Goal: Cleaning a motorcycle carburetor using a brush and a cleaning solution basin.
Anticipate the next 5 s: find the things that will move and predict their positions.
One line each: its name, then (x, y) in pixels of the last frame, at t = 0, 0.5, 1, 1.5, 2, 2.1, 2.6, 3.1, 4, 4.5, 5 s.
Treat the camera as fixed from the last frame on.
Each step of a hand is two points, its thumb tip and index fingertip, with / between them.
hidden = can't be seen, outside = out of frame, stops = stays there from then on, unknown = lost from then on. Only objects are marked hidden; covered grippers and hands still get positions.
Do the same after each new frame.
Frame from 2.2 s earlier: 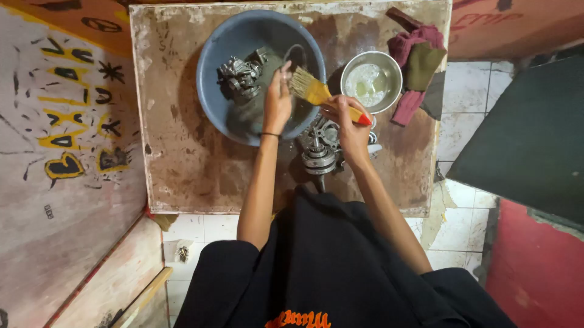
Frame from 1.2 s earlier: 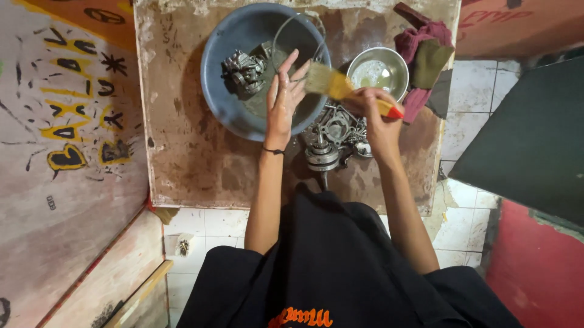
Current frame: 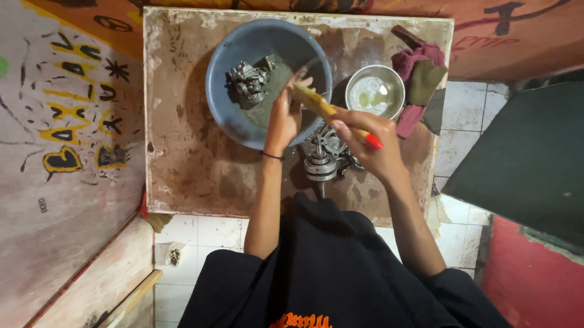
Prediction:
yellow paintbrush with red tip: (332, 113) (339, 109) (357, 98) (363, 93) (371, 97) (372, 101) (359, 100) (384, 96) (379, 103) (381, 103) (340, 126)
thin metal ring: (311, 77) (323, 81) (320, 91) (318, 81) (324, 71) (325, 72) (331, 60) (330, 76) (341, 86) (338, 87) (307, 90)
left hand: (289, 87)/(302, 72) (304, 88)/(312, 70) (311, 89)/(317, 72) (308, 74)/(313, 68) (308, 76)/(315, 68) (309, 75)/(315, 69) (319, 74)/(318, 69) (322, 81)/(319, 81) (328, 83)/(326, 81) (322, 80)/(320, 79) (273, 49)/(315, 43)
right hand: (335, 125)/(335, 116) (345, 121)/(344, 116) (371, 107)/(364, 105) (380, 103)/(369, 102) (392, 105)/(382, 102) (395, 108)/(384, 105) (374, 108)/(363, 108) (393, 100)/(384, 99) (392, 108)/(380, 107) (405, 109)/(392, 107) (360, 126)/(348, 130)

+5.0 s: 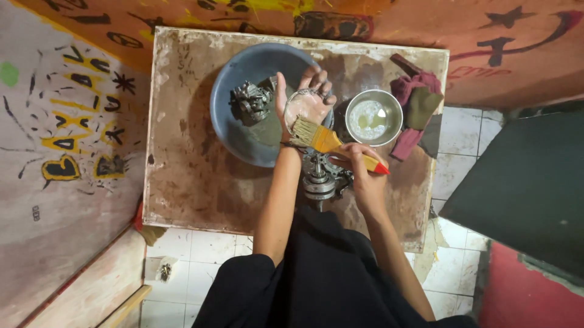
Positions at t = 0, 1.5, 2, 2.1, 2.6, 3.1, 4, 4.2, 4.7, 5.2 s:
yellow paintbrush with red tip: (338, 146) (333, 158) (334, 156) (322, 156) (331, 156) (341, 143) (336, 166) (334, 175) (351, 154) (394, 172)
thin metal ring: (307, 111) (317, 88) (323, 94) (324, 96) (308, 97) (316, 123) (318, 132) (299, 132) (317, 120) hidden
left hand: (276, 73)/(315, 69) (281, 76)/(335, 73) (299, 77)/(341, 79) (290, 75)/(342, 82) (273, 82)/(317, 62) (305, 93)/(331, 75) (305, 113)/(341, 95) (281, 107)/(311, 81) (301, 102)/(326, 80) (328, 134)/(336, 126)
right hand: (356, 147)/(344, 150) (337, 178)/(335, 173) (332, 173)/(333, 164) (318, 176)/(319, 167) (331, 172)/(331, 165) (338, 156)/(339, 150) (338, 178)/(336, 172) (335, 186)/(333, 182) (353, 163)/(347, 158) (409, 173)/(399, 170)

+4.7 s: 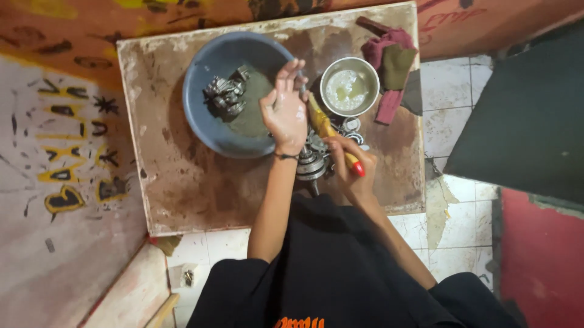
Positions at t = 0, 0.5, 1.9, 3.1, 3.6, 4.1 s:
yellow paintbrush with red tip: (331, 134) (383, 143) (375, 101) (316, 116) (299, 131) (291, 131)
left hand: (271, 90)/(293, 62) (311, 117)/(318, 108) (276, 116)/(276, 118) (291, 102)/(293, 99) (265, 93)/(285, 82) (259, 82)/(283, 74)
right hand: (335, 142)/(329, 138) (398, 142)/(388, 141) (378, 97)/(374, 101) (323, 119)/(317, 122) (301, 141)/(300, 136) (293, 144)/(292, 138)

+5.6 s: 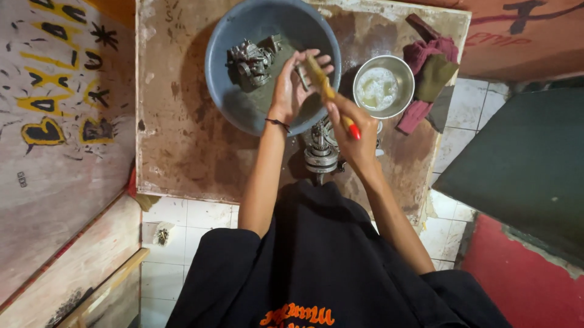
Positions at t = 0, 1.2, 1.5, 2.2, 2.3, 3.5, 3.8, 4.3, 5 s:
yellow paintbrush with red tip: (330, 95) (321, 129) (330, 115) (350, 105) (347, 105) (362, 104) (356, 104) (354, 96) (365, 87)
metal bolt: (302, 77) (299, 82) (315, 79) (311, 76) (312, 76) (330, 68) (328, 71) (325, 76) (320, 83)
left hand: (292, 54)/(317, 52) (293, 51)/(321, 53) (309, 55)/(337, 57) (294, 50)/(318, 49) (301, 54)/(322, 54) (325, 46)/(356, 54) (313, 50)/(342, 51) (314, 45)/(343, 40) (300, 41)/(345, 31)
right hand: (330, 106)/(329, 95) (317, 141)/(317, 133) (325, 127)/(325, 118) (363, 108)/(352, 109) (358, 109)/(348, 111) (384, 104)/(372, 105) (373, 105)/(361, 106) (373, 98)/(360, 101) (389, 91)/(375, 92)

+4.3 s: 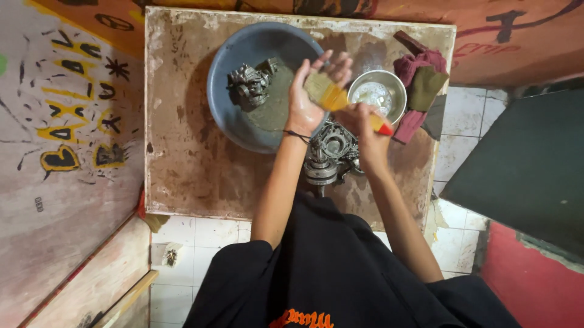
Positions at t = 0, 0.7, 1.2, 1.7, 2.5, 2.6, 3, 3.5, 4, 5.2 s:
yellow paintbrush with red tip: (345, 104) (355, 95) (344, 109) (346, 114) (358, 101) (340, 116) (378, 145) (426, 153) (412, 155) (400, 153)
metal bolt: (316, 87) (312, 94) (306, 77) (301, 89) (322, 100) hidden hidden hidden hidden hidden
left hand: (304, 59)/(332, 52) (290, 56)/(332, 44) (279, 52)/(324, 39) (291, 54)/(329, 42) (312, 70)/(331, 67) (305, 68)/(321, 68) (333, 101)/(336, 105) (347, 137)/(348, 126) (280, 125)/(286, 116) (290, 125)/(294, 107)
right hand: (363, 105)/(351, 108) (378, 98)/(365, 99) (363, 110)/(353, 113) (362, 117)/(350, 118) (362, 107)/(361, 104) (341, 128)/(343, 121) (390, 149)/(384, 148) (438, 153)/(428, 151) (417, 154)/(412, 154) (405, 152)/(401, 154)

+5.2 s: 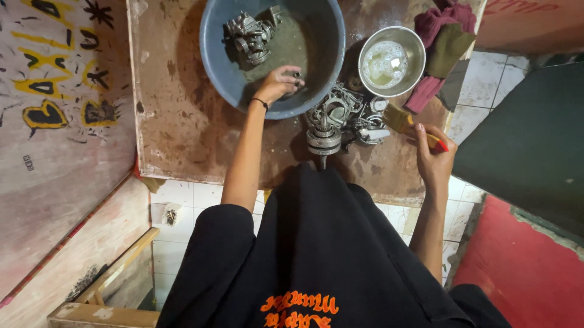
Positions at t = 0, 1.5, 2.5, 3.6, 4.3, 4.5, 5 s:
yellow paintbrush with red tip: (413, 128) (419, 134) (412, 79) (321, 97) (320, 88) (311, 104) (304, 108)
small dark metal fitting: (297, 77) (297, 77) (296, 65) hidden hidden hidden (269, 71)
left hand: (295, 91)/(300, 70) (301, 65)/(301, 56) (302, 78)/(298, 71) (296, 59)/(312, 45) (283, 36)/(309, 19) (275, 30)/(307, 15) (263, 27)/(301, 12)
right hand: (419, 126)/(414, 128) (424, 131)/(418, 132) (422, 73)/(414, 77) (323, 107)/(323, 100) (321, 102)/(322, 92) (309, 119)/(309, 111) (303, 125)/(303, 117)

